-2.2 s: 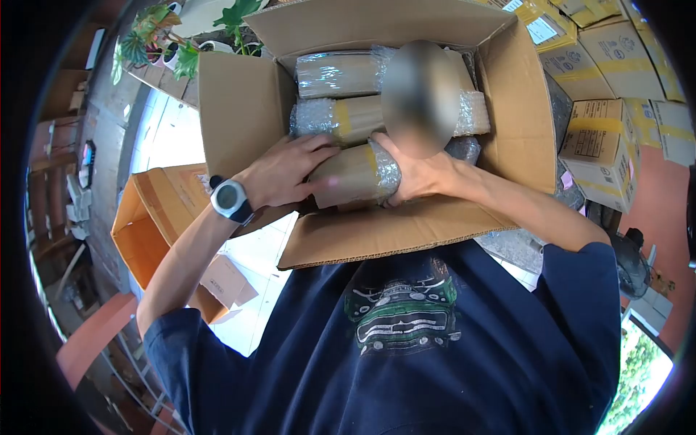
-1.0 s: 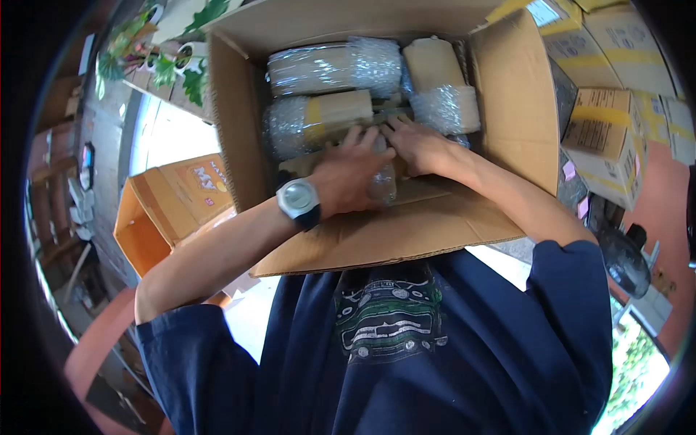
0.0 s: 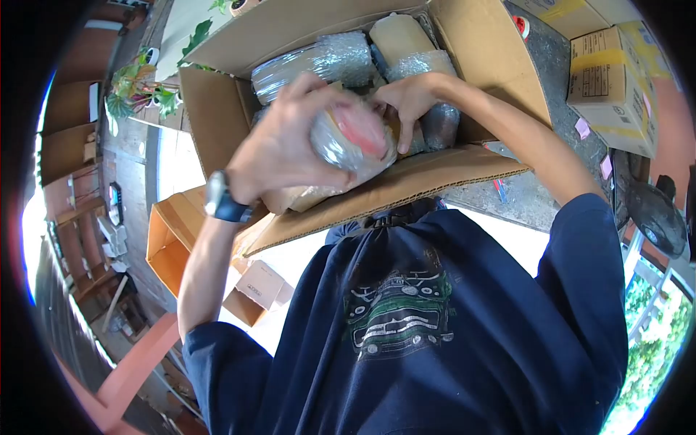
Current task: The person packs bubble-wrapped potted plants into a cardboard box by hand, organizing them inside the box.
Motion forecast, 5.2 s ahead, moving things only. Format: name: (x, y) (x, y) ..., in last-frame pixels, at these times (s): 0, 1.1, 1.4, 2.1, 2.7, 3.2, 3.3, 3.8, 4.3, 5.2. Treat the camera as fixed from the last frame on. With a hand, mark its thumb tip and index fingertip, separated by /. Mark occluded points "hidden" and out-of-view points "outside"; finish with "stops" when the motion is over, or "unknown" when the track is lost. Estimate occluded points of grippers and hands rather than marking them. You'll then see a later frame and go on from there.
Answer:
plant wrapped in brown cardboard and bubble wrap: (332, 152) (321, 163) (314, 163) (323, 159) (315, 168) (357, 150) (360, 150) (359, 153) (372, 161) (371, 156)
left hand: (338, 172)/(348, 100) (291, 194)/(274, 142) (288, 197)/(270, 142) (297, 191)/(274, 143) (304, 183)/(277, 134) (280, 161)/(293, 120) (295, 156)/(311, 106) (305, 128)/(322, 79) (354, 191)/(338, 117) (365, 180)/(343, 117)
right hand: (406, 156)/(372, 125) (382, 100)/(385, 77) (369, 134)/(370, 144) (357, 159)/(351, 143) (329, 197)/(289, 136) (370, 168)/(319, 122) (377, 172)/(325, 118) (357, 183)/(320, 120) (370, 194)/(348, 139) (384, 161)/(348, 126)

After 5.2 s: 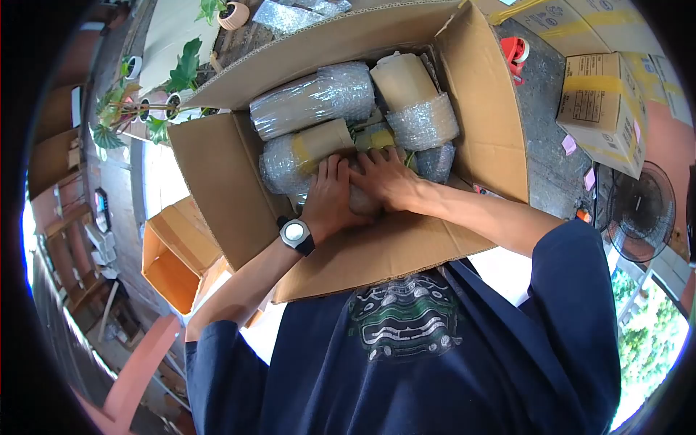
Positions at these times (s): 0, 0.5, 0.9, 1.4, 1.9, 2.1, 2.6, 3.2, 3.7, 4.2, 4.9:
plant wrapped in brown cardboard and bubble wrap: (372, 192) (366, 191) (363, 186) (361, 176) stops
large brown cardboard box: (353, 147) (353, 147) (353, 147) (353, 147) (353, 147) (353, 147) (353, 147) (353, 147) (351, 129) (363, 136) (364, 109)
left hand: (368, 218)/(347, 159) (360, 224)/(344, 158) (360, 227)/(332, 142) (338, 168)/(323, 151) (337, 167)/(320, 140) (339, 141)/(305, 84) (341, 142)/(309, 89) (263, 92)/(238, 45) (233, 197)/(220, 194) (236, 173)/(228, 177) (312, 180)/(314, 126)
right hand: (384, 196)/(350, 165) (391, 218)/(351, 170) (379, 203)/(363, 176) (333, 148)/(331, 139) (339, 128)/(334, 120) (391, 104)/(399, 56) (393, 95)/(418, 52) (553, 187)/(549, 176) (546, 156)/(527, 139) (499, 153)/(501, 142) (408, 179)/(408, 121)

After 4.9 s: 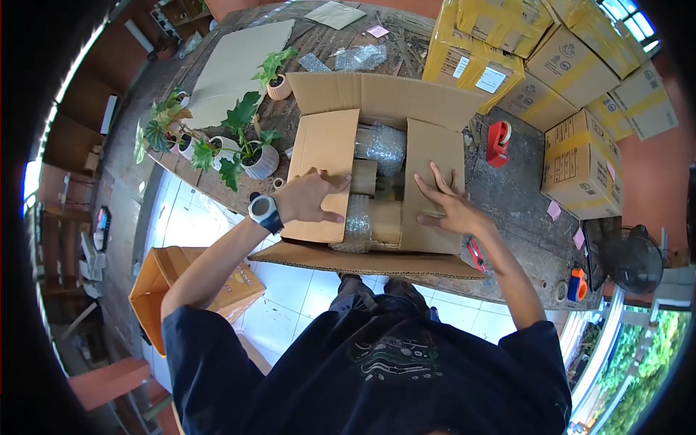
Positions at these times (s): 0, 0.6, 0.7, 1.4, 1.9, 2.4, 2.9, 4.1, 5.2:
large brown cardboard box: (378, 183) (378, 190) (379, 191) (379, 190) (376, 205) (371, 207) (369, 203) (383, 204) (366, 206)
left hand: (338, 220)/(345, 178) (368, 224)/(362, 156) (373, 223)/(367, 156) (401, 222)/(380, 151) (396, 223)/(375, 162) (399, 145)/(385, 118) (400, 144)/(383, 120) (397, 166)/(376, 122) (291, 250)/(294, 225)
right hand: (417, 227)/(417, 181) (408, 221)/(414, 186) (404, 220)/(411, 187) (414, 190)/(417, 181) (409, 177)/(411, 143) (417, 196)/(411, 166) (373, 258)/(403, 251) (398, 207)/(441, 248) (452, 254)/(483, 197)

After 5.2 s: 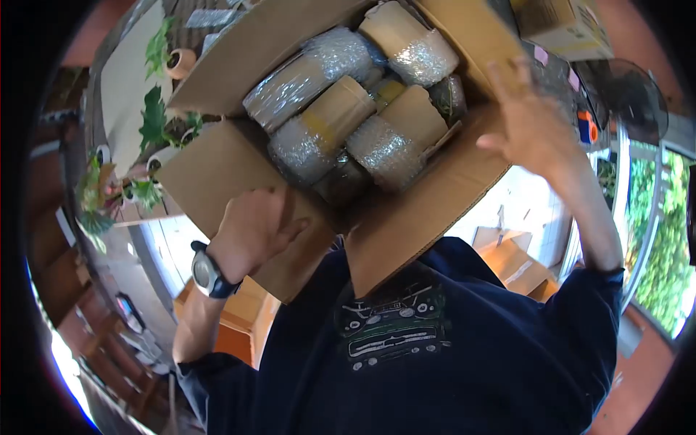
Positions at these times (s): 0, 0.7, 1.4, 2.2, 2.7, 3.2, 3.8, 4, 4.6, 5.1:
plant wrapped in brown cardboard and bubble wrap: (398, 136) (410, 139) (391, 143) (388, 144) (382, 148) stops
left hand: (297, 229)/(282, 196) (405, 185)/(374, 124) (349, 184)/(342, 139) (385, 176)/(341, 149) (386, 188)/(327, 151) (383, 187)/(331, 152) (366, 190)/(344, 147) (366, 187)/(345, 150) (381, 182)/(325, 153) (386, 182)/(346, 166)
right hand: (487, 142)/(497, 63) (450, 132)/(397, 102) (414, 140)/(374, 115) (412, 150)/(374, 121) (414, 151)/(370, 120) (400, 155)/(361, 123) (387, 169)/(355, 136) (379, 158)/(361, 144) (418, 157)/(379, 124) (421, 165)/(371, 121)

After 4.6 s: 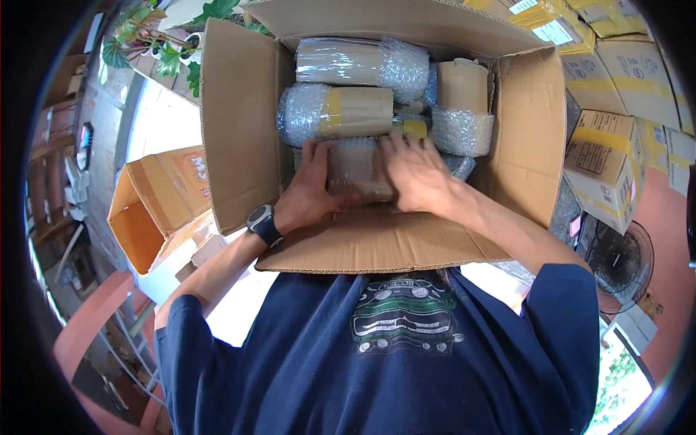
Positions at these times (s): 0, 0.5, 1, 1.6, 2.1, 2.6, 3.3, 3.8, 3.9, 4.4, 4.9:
large brown cardboard box: (385, 133) (385, 133) (385, 133) (385, 133) (385, 133) (389, 140) (413, 147) (399, 125) stops
left hand: (356, 197)/(331, 142) (359, 202)/(339, 164) (367, 191)/(341, 139) (367, 195)/(343, 140) (370, 205)/(336, 136) (248, 161)/(212, 85) (374, 103)/(377, 76) outside outside (367, 133)/(355, 72) (368, 131)/(364, 75)
right hand: (401, 199)/(390, 151) (397, 207)/(386, 144) (390, 205)/(379, 144) (394, 204)/(379, 145) (399, 198)/(381, 146) (548, 185)/(571, 123) (528, 228)/(554, 202) (460, 189)/(447, 165) (456, 188)/(442, 166) (454, 183)/(438, 166) (469, 186)/(456, 162)

